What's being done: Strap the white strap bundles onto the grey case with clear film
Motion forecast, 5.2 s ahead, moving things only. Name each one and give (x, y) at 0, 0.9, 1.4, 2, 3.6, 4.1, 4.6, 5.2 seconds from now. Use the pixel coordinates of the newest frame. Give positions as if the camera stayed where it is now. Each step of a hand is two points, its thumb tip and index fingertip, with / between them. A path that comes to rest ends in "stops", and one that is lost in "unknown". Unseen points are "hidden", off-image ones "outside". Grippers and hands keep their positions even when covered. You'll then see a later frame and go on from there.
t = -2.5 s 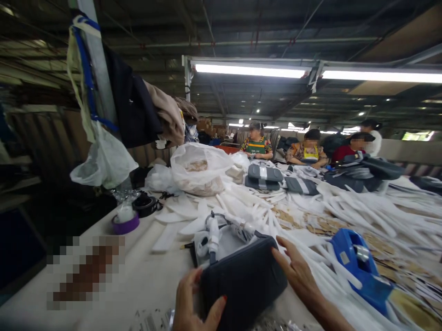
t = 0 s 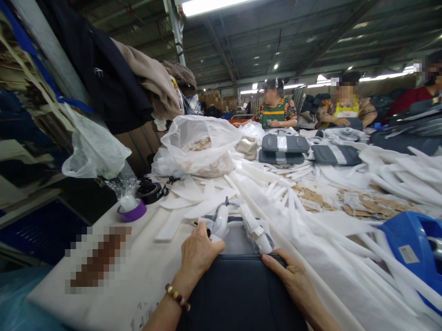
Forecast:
dark grey case: (240, 296) (240, 298) (244, 298) (246, 297) hidden (250, 255) (260, 271) (260, 271)
white coiled strap bundle: (217, 227) (217, 233) (209, 234) stops
white coiled strap bundle: (257, 232) (257, 232) (254, 231) (246, 231) (257, 233) stops
left hand: (217, 242)/(210, 232) (216, 228)/(209, 222) (240, 245)/(238, 253) (241, 246)/(246, 234) (239, 215)/(241, 220) unknown
right hand: (264, 256)/(265, 264) (263, 254)/(265, 263) (254, 244)/(262, 231) (245, 231)/(246, 237) unknown

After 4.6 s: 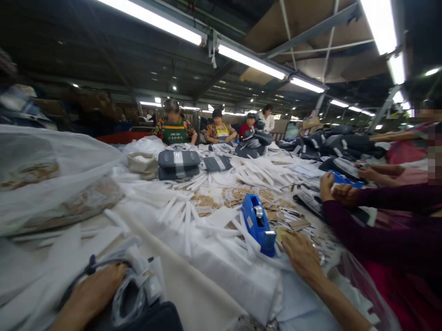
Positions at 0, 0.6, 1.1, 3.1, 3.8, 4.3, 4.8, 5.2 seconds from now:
clear film strip: (128, 245) (128, 245) (128, 245) (119, 227) (126, 236) (131, 245) (132, 256) (128, 259)
left hand: (120, 274)/(124, 283) (119, 274)/(124, 282) (118, 275)/(126, 280) (119, 261)/(125, 245) (120, 267)/(132, 252) (115, 264)/(131, 253) (113, 264)/(126, 264) (110, 258)/(107, 249)
right hand: (284, 242)/(282, 239) (194, 256)/(196, 260) (172, 249)/(168, 244) (142, 229)/(138, 233) (137, 247)/(135, 248) (114, 244)/(122, 240) (119, 268)/(112, 270) (131, 261)/(124, 257)

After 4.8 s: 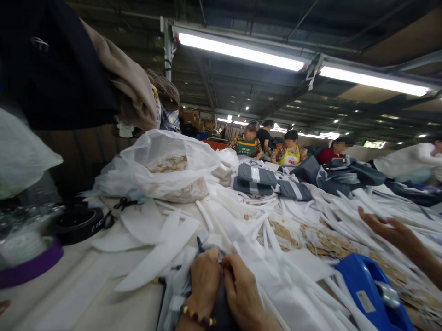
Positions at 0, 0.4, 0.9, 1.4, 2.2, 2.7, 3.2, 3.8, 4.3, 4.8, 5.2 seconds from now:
clear film strip: (221, 257) (218, 260) (224, 258) (221, 265) outside (227, 310) (222, 324) outside outside outside outside
left hand: (214, 258)/(220, 264) (216, 253)/(212, 241) (218, 255)/(212, 245) (215, 265)/(215, 253) outside/(212, 317) unknown
right hand: (226, 270)/(220, 268) (229, 267)/(223, 258) (217, 270)/(220, 255) (223, 278)/(226, 271) outside outside outside outside outside outside outside

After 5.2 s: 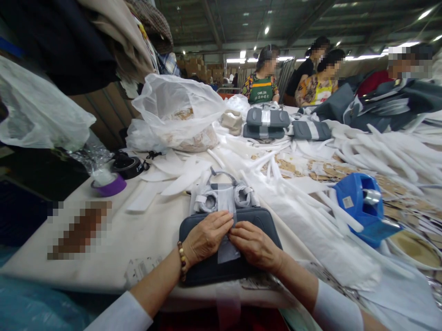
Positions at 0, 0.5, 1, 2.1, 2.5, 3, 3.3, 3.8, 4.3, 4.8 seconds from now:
clear film strip: (227, 225) (228, 226) (229, 227) (226, 211) (228, 221) (230, 215) (231, 211) (229, 216) (228, 225) (229, 232)
left hand: (225, 231)/(235, 224) (232, 240)/(235, 225) (231, 249)/(234, 225) (216, 234)/(229, 215) (211, 216)/(219, 201) (215, 209)/(223, 200) (229, 212)/(231, 200) (228, 208)/(228, 205) (216, 203)/(223, 198) (216, 203)/(225, 200)
right hand: (235, 240)/(227, 242) (257, 327)/(237, 310) (250, 322)/(236, 310) (234, 236)/(221, 234) (236, 241)/(224, 245) (240, 236)/(235, 238) (247, 231)/(242, 229) (237, 238)/(231, 241) (233, 255)/(227, 260) (233, 267)/(226, 273)

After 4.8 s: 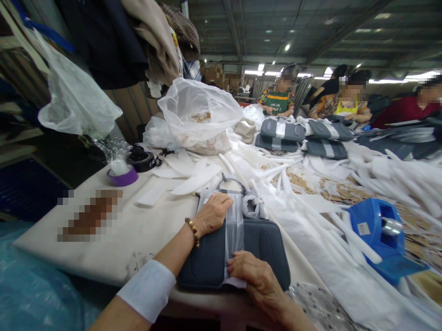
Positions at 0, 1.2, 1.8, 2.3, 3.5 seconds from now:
clear film strip: (235, 239) (236, 260) (235, 269) (237, 267) (235, 235)
left hand: (224, 208)/(233, 206) (235, 273)/(242, 233) (236, 292)/(241, 233) (235, 291)/(240, 232) (226, 264)/(238, 254)
right hand: (238, 277)/(229, 282) outside outside outside (239, 240)/(240, 253)

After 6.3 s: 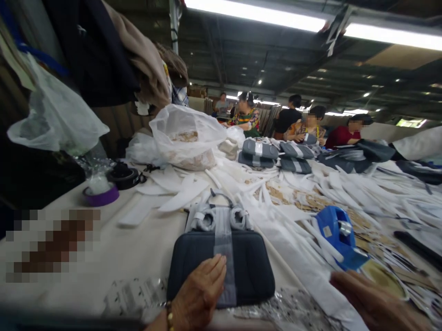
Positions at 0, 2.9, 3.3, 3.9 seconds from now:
right hand: (327, 293)/(329, 307) (367, 277)/(363, 286) (347, 291)/(349, 305) (228, 248)/(226, 254)

